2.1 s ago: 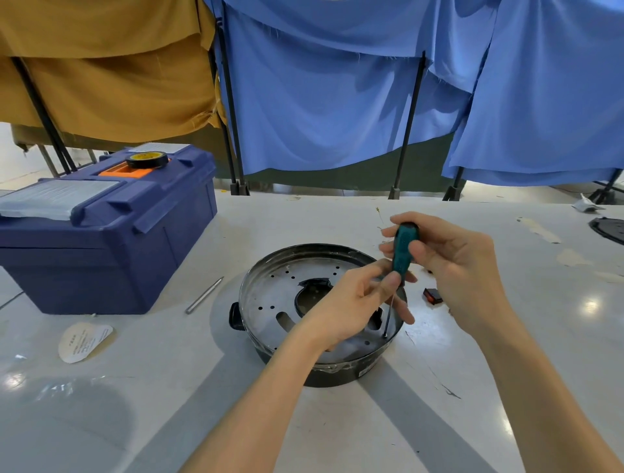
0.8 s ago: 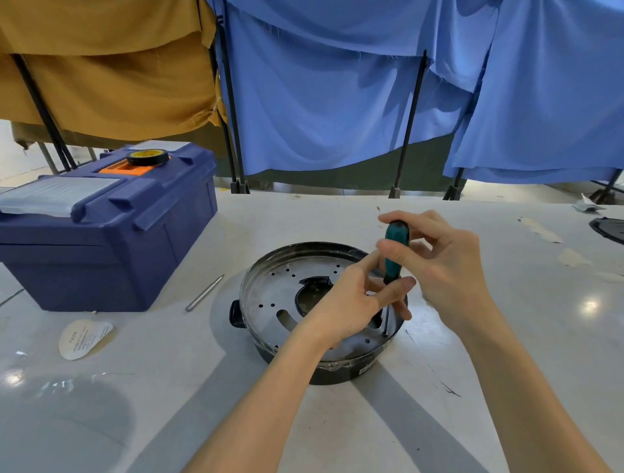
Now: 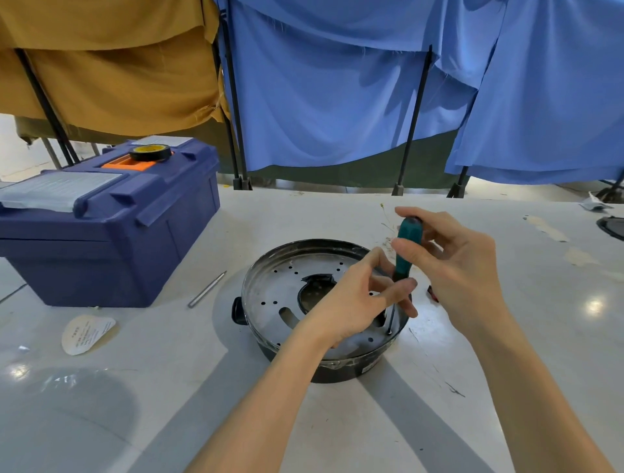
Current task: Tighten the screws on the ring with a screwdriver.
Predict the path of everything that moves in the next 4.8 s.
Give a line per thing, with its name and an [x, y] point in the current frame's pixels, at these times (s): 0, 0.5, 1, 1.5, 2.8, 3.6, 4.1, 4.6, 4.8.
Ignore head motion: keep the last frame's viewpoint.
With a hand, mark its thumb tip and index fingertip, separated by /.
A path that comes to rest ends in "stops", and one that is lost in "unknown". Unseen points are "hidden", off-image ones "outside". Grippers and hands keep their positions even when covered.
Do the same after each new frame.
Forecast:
teal-handled screwdriver: [403, 264] [401, 264] [410, 269] [411, 267] [413, 277] [411, 272] [407, 274] [393, 265] [390, 265]
left hand: [411, 281]/[404, 272] [408, 275]/[406, 279] [413, 284]/[409, 278] [407, 277]/[416, 282] [389, 332]/[404, 299] [378, 340]/[387, 295] [411, 316]/[411, 296] [393, 278]/[406, 277] [397, 282]/[409, 272]
right hand: [397, 241]/[401, 209] [399, 240]/[399, 209] [393, 241]/[421, 228] [384, 234]/[419, 233] [402, 245]/[405, 238] [401, 226]/[416, 242] [397, 225]/[425, 261] [393, 232]/[397, 203] [389, 237]/[388, 211]

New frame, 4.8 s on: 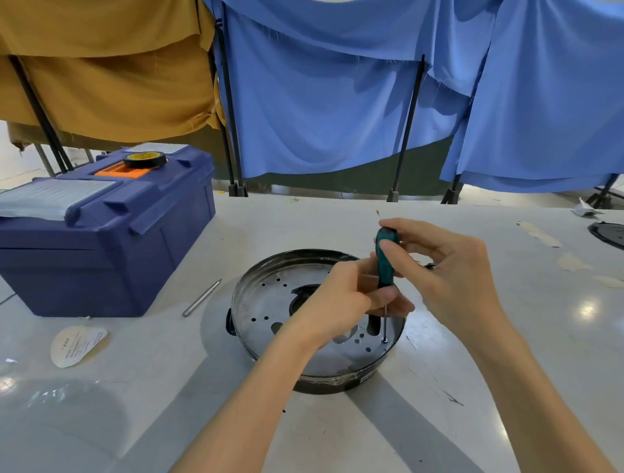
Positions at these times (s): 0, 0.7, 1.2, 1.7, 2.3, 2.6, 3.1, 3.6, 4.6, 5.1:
teal-handled screwdriver: [385, 273] [404, 278] [396, 278] [403, 276] [401, 280] [395, 278] [388, 282] [406, 278] [394, 276] [390, 274]
left hand: [393, 290]/[404, 280] [411, 297]/[419, 289] [404, 293]/[412, 284] [403, 295]/[414, 285] [375, 357]/[389, 324] [375, 357]/[389, 332] [370, 350]/[388, 333] [371, 295]/[374, 292] [393, 317]/[398, 321] [387, 320]/[392, 323]
right hand: [384, 245]/[383, 219] [387, 245]/[402, 243] [385, 247]/[392, 243] [391, 249]/[397, 238] [395, 238]/[373, 245] [400, 232]/[381, 235] [400, 236]/[376, 235] [409, 242]/[408, 237] [409, 236]/[379, 232] [399, 235]/[373, 218]

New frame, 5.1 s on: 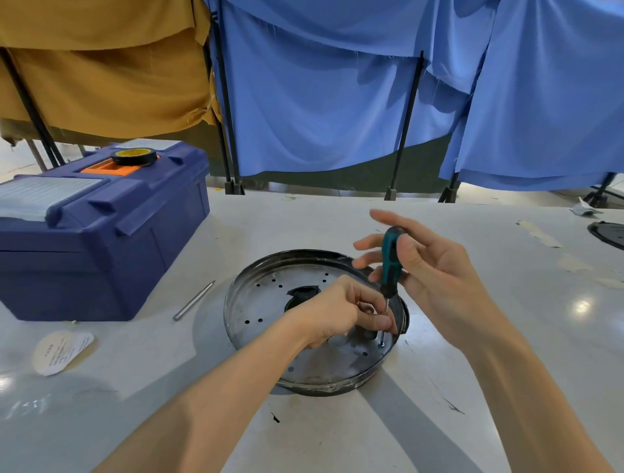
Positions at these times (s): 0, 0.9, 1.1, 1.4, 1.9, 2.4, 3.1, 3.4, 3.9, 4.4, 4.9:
teal-handled screwdriver: [390, 278] [390, 281] [392, 284] [389, 281] [397, 283] [411, 284] [387, 280] [403, 283] [399, 284] [393, 285] [400, 281]
left hand: [387, 324]/[392, 328] [385, 332]/[380, 330] [394, 334]/[396, 324] [392, 319]/[387, 322] [391, 322]/[391, 330] [394, 324]/[396, 326] [385, 328]/[384, 328] [396, 334]/[397, 326] [397, 331]/[393, 328] [395, 329]/[391, 327] [394, 322]/[395, 329]
right hand: [401, 238]/[373, 219] [403, 229]/[366, 235] [395, 243]/[380, 241] [392, 237]/[374, 225] [389, 244]/[398, 238] [393, 229]/[418, 252] [357, 235]/[374, 246] [374, 244]/[395, 259] [376, 247]/[387, 257] [379, 259]/[356, 242] [388, 246]/[368, 229]

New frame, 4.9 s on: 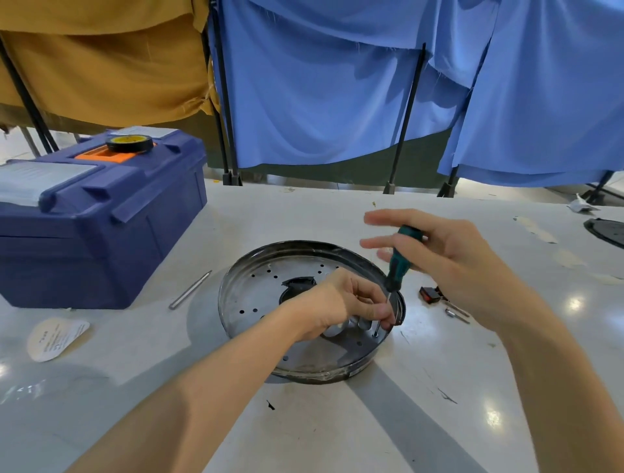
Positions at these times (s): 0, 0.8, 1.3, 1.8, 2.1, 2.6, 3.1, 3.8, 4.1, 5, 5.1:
right hand: [386, 236]/[366, 219] [393, 219]/[406, 235] [377, 233]/[390, 243] [373, 238]/[363, 237] [397, 217]/[406, 245] [393, 220]/[403, 241] [379, 235]/[388, 238] [386, 233]/[397, 234] [378, 238]/[384, 229] [394, 227]/[410, 244] [408, 222]/[422, 246]

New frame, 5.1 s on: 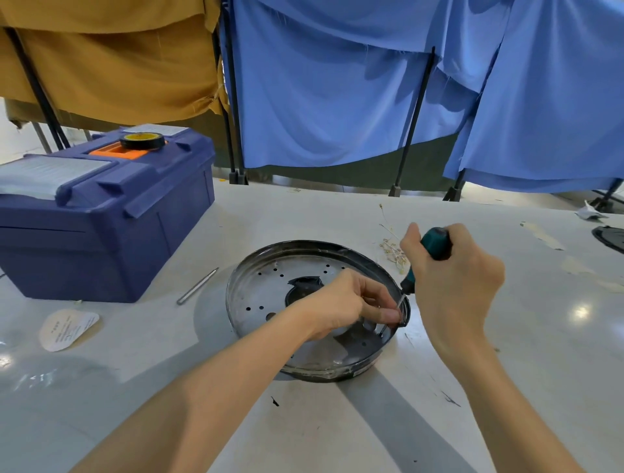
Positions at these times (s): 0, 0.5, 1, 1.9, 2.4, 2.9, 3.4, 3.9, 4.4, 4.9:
teal-handled screwdriver: [415, 273] [415, 274] [452, 261] [410, 325] [400, 299] [398, 294] [399, 295] [400, 293] [409, 284] [434, 290]
round black housing ring with perforated metal plate: [316, 308] [316, 308] [317, 306] [296, 313] [298, 314] [299, 312] [299, 313] [300, 312] [317, 319] [333, 324]
silver screw: [379, 335] [379, 335] [398, 354] stops
left hand: [398, 321]/[398, 319] [392, 325]/[400, 321] [333, 293]/[341, 273] [347, 294]/[339, 259] [337, 300]/[324, 275] [254, 259]/[233, 262] [248, 246]/[236, 254] [254, 248]/[236, 257] [269, 254]/[253, 280] [280, 282]/[277, 284]
right hand: [416, 224]/[430, 249] [411, 225]/[422, 249] [413, 247]/[431, 269] [383, 308]/[390, 317] [372, 286]/[392, 288] [361, 286]/[381, 291] [371, 293]/[390, 288] [369, 291]/[390, 288] [373, 285]/[405, 282] [386, 293]/[432, 289]

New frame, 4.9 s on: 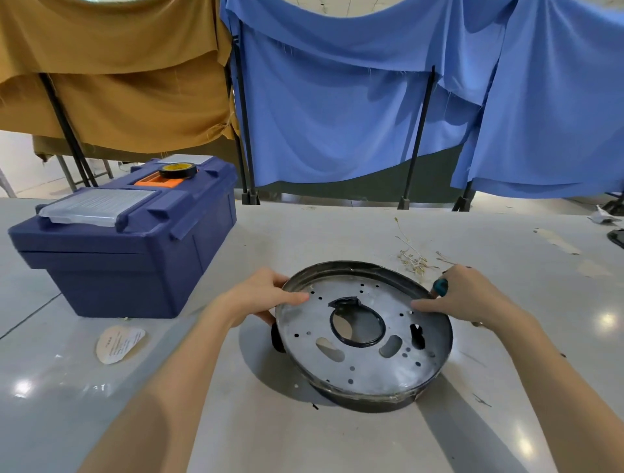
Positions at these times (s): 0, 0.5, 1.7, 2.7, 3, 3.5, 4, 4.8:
teal-handled screwdriver: [455, 297] [457, 300] [461, 311] [494, 314] [504, 303] [446, 267] [431, 275] [428, 278]
silver screw: hidden hidden hidden hidden [477, 308] [398, 265] [382, 281] [384, 281]
left hand: [310, 295]/[306, 297] [297, 276]/[285, 295] [302, 273]/[290, 281] [343, 292]/[334, 291] [334, 283]/[332, 287] [403, 255]/[404, 256] [372, 273]/[378, 274] [376, 263]/[385, 265]
right hand: [409, 302]/[453, 296] [420, 298]/[450, 301] [412, 298]/[452, 304] [480, 325]/[493, 314] [486, 312]/[495, 311] [393, 266]/[410, 258] [393, 269]/[406, 271] [399, 278]/[424, 279]

